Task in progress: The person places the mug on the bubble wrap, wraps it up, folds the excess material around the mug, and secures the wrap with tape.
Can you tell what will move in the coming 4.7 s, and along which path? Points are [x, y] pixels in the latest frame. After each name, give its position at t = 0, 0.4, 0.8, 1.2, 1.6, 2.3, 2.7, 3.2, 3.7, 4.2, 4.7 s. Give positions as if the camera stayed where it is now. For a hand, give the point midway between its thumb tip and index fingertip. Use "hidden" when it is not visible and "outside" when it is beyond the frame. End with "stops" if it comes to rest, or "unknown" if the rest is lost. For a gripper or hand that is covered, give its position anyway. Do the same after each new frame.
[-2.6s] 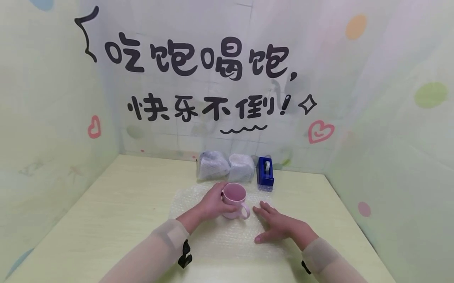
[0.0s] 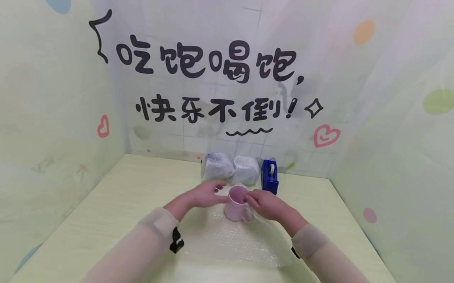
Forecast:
sheet of bubble wrap: [231, 230] [222, 228] [227, 229] [235, 230] [238, 228] [239, 227] [241, 227] [242, 221] [242, 220] [238, 207] [239, 201]
left hand: [221, 191] [179, 189] [199, 186] [224, 190] [226, 201] [226, 203] [226, 204] [226, 204] [226, 204] [227, 198] [227, 196]
right hand: [240, 201] [240, 201] [240, 200] [240, 200] [239, 199] [236, 202] [234, 199] [224, 257] [224, 247] [226, 195] [233, 184]

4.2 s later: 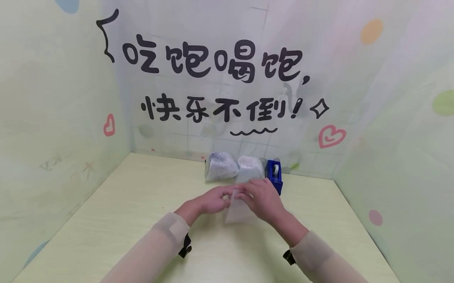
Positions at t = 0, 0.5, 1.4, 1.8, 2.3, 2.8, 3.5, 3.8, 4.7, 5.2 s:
sheet of bubble wrap: [242, 208] [243, 202] [241, 209] [241, 210] [243, 211] [243, 223] [238, 223] [238, 223] [243, 215] [243, 212]
left hand: [231, 198] [231, 196] [230, 201] [230, 209] [229, 209] [230, 202] [233, 202] stops
right hand: [230, 195] [238, 184] [236, 208] [236, 209] [245, 198] [245, 212] [240, 213] [240, 213] [242, 227] [242, 205]

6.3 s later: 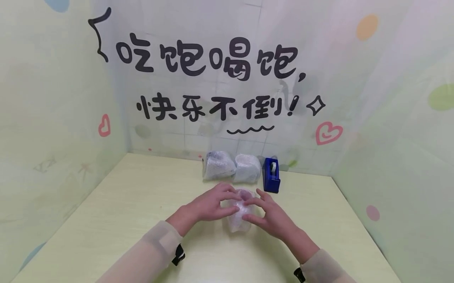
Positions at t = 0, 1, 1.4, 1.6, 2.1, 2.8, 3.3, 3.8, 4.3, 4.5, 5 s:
right hand: [237, 211] [238, 211] [247, 198] [258, 184] [269, 175] [268, 173] [267, 174] [267, 181] [272, 186] [273, 187] [273, 191]

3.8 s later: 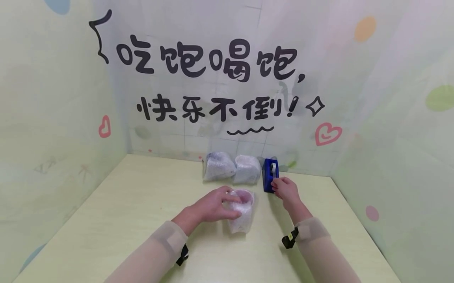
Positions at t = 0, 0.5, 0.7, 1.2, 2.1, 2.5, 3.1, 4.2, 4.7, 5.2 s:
strip of clear tape: [274, 176] [273, 179] [273, 179] [274, 182] [273, 185] [273, 185] [273, 182] [271, 183] [266, 185] [246, 181]
right hand: [267, 181] [273, 186] [273, 187] [273, 192] [264, 219] [265, 199] [265, 186] [264, 183] [260, 185] [242, 178]

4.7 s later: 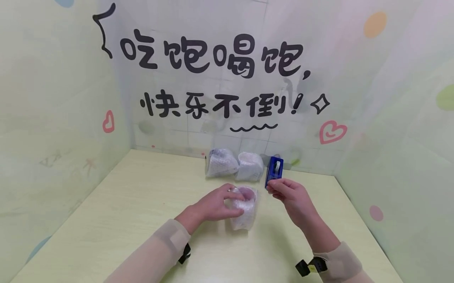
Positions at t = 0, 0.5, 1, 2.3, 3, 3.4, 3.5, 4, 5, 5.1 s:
strip of clear tape: [269, 183] [249, 179] [245, 181] [243, 184] [248, 181] [241, 189] [242, 189] [241, 190] hidden hidden
left hand: [237, 207] [234, 199] [239, 201] [239, 204] [238, 205] [239, 204] [239, 204] [239, 204] [231, 189] [230, 186]
right hand: [263, 183] [245, 176] [239, 174] [237, 180] [241, 176] [235, 188] [236, 189] [237, 191] [246, 207] [242, 213]

